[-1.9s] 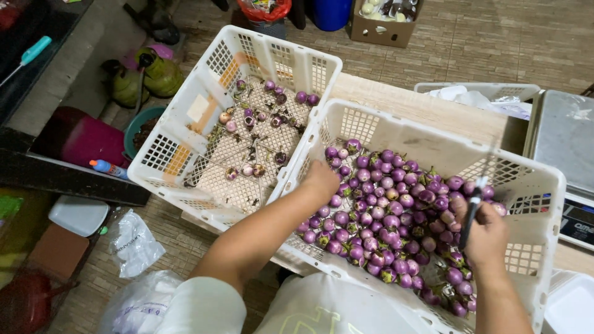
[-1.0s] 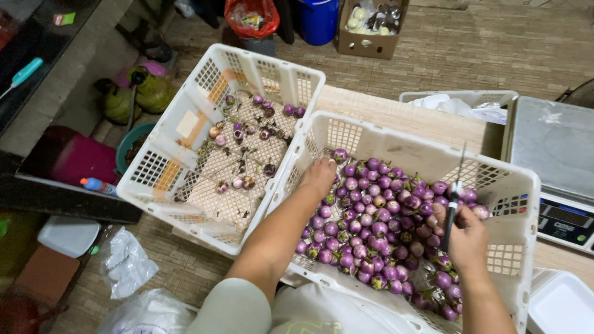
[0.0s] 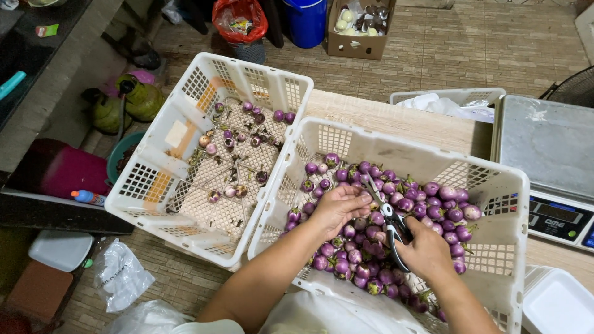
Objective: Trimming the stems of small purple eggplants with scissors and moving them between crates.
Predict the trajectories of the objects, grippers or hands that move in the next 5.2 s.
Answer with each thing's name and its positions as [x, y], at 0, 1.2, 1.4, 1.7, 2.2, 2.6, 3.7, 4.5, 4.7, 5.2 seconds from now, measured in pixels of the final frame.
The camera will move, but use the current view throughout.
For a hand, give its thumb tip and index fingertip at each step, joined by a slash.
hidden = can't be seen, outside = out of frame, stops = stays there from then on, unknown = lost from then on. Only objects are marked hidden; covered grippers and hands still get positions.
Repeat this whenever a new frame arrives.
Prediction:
black-handled scissors: [390, 217] [412, 204] [408, 209] [394, 213] [391, 218] [388, 221] [395, 215] [389, 218] [388, 222] [414, 204]
small purple eggplant: [331, 160] [338, 160] [336, 161] [363, 179] [365, 194] [362, 197] hidden hidden hidden hidden
small purple eggplant: hidden hidden hidden hidden hidden hidden [340, 176] [359, 199] [358, 202] hidden
left hand: [367, 200]/[364, 192] [341, 167]/[338, 161] [344, 172]/[341, 162] [372, 192]/[364, 175] [378, 205]/[363, 193] [373, 206]/[360, 199] [346, 180]/[340, 169] [370, 211]/[370, 198] [369, 212]/[368, 198] [358, 177]/[355, 162]
right hand: [380, 234]/[399, 240] [399, 218]/[407, 233] [394, 220]/[405, 230] [377, 229]/[400, 235] [387, 234]/[399, 244] [381, 238]/[399, 238] [385, 226]/[403, 230] [395, 242]/[401, 240] [396, 243]/[401, 244] [402, 214]/[422, 223]

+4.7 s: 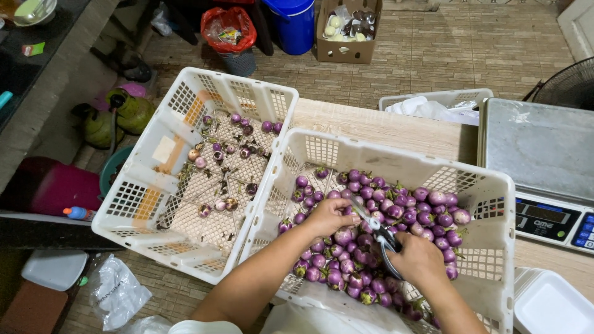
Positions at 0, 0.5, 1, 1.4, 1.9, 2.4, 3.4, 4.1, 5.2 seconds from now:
black-handled scissors: [379, 229] [403, 210] [396, 215] [382, 225] [383, 222] [421, 206] [421, 203] [412, 206] [402, 214]
small purple eggplant: hidden hidden [356, 182] [351, 200] [356, 206] hidden hidden hidden hidden
small purple eggplant: hidden hidden hidden hidden hidden [373, 183] [199, 185] [166, 204] [166, 204]
small purple eggplant: hidden hidden hidden hidden hidden hidden hidden [361, 180] [321, 198]
left hand: [359, 220]/[358, 206] [348, 184]/[345, 170] [349, 182]/[356, 181] [354, 205]/[356, 190] [362, 215]/[359, 202] [366, 193]/[382, 177] [353, 178]/[353, 169] [365, 191]/[359, 172] [328, 210]/[329, 199]
right hand: [387, 251]/[392, 251] [391, 222]/[412, 229] [383, 226]/[399, 231] [374, 242]/[394, 240] [389, 246]/[396, 234] [406, 216]/[419, 227] [407, 216]/[414, 228] [399, 217]/[409, 222] [397, 230]/[400, 230]

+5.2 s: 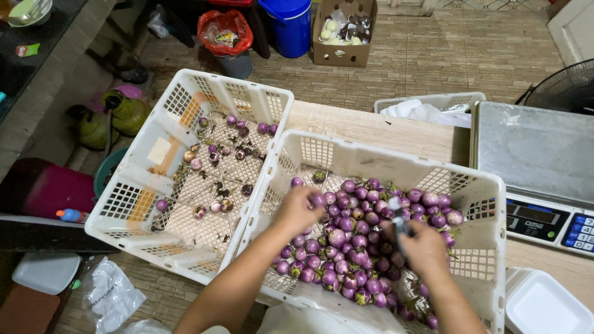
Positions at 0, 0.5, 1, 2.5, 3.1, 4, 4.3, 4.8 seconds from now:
black-handled scissors: [397, 215] [425, 208] [435, 205] [392, 220] [363, 239] [383, 221] [385, 220] [369, 228]
small purple eggplant: hidden hidden hidden [246, 173] [332, 221] hidden hidden hidden
small purple eggplant: hidden hidden hidden hidden [293, 185] [297, 183] [314, 187] [344, 217]
left hand: [324, 212]/[326, 200] [348, 194]/[354, 184] [363, 194]/[369, 192] [260, 185]/[250, 169] [341, 230]/[339, 218] [292, 208]/[302, 192] [322, 198]/[321, 189] [343, 216]/[347, 205]
right hand: [393, 231]/[396, 231] [406, 213]/[417, 233] [419, 212]/[422, 224] [380, 233]/[390, 237] [352, 255]/[375, 253] [378, 234]/[391, 249] [373, 234]/[387, 239] [355, 244]/[379, 241]

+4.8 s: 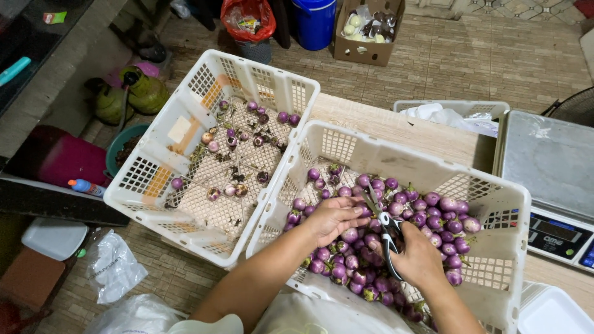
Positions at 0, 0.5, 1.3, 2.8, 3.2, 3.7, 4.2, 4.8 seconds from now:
black-handled scissors: [386, 225] [383, 229] [384, 226] [393, 225] [437, 207] [441, 209] [418, 213] [396, 224]
small purple eggplant: hidden hidden hidden hidden hidden hidden [379, 180] [370, 198]
left hand: [361, 212]/[364, 201] [359, 212]/[361, 204] [360, 212]/[364, 204] [368, 206]/[369, 194] [368, 202]/[379, 185] [382, 201]/[394, 195] [386, 191]/[383, 177] [376, 205]/[374, 196]
right hand: [371, 240]/[393, 240] [372, 245]/[390, 246] [378, 241]/[393, 243] [393, 245]/[405, 243] [421, 223]/[428, 233] [426, 218]/[430, 230] [402, 224]/[421, 235] [396, 246]/[407, 233]

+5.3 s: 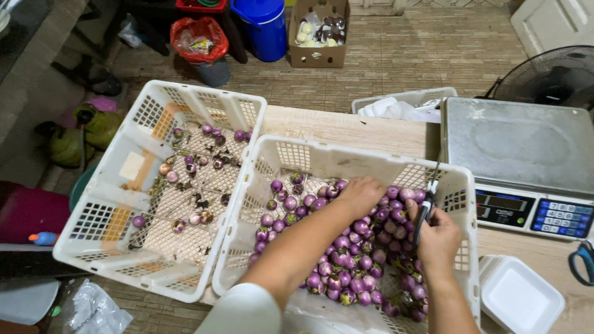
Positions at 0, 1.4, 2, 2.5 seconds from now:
black-handled scissors: [428, 198] [364, 220] [418, 209] [430, 251]
left hand: [377, 196]/[379, 190] [342, 203]/[342, 194] [344, 213]/[349, 197] [394, 229]/[390, 223]
right hand: [405, 207]/[412, 223] [348, 235]/[376, 220] [407, 227]/[410, 224] [420, 261]/[427, 263]

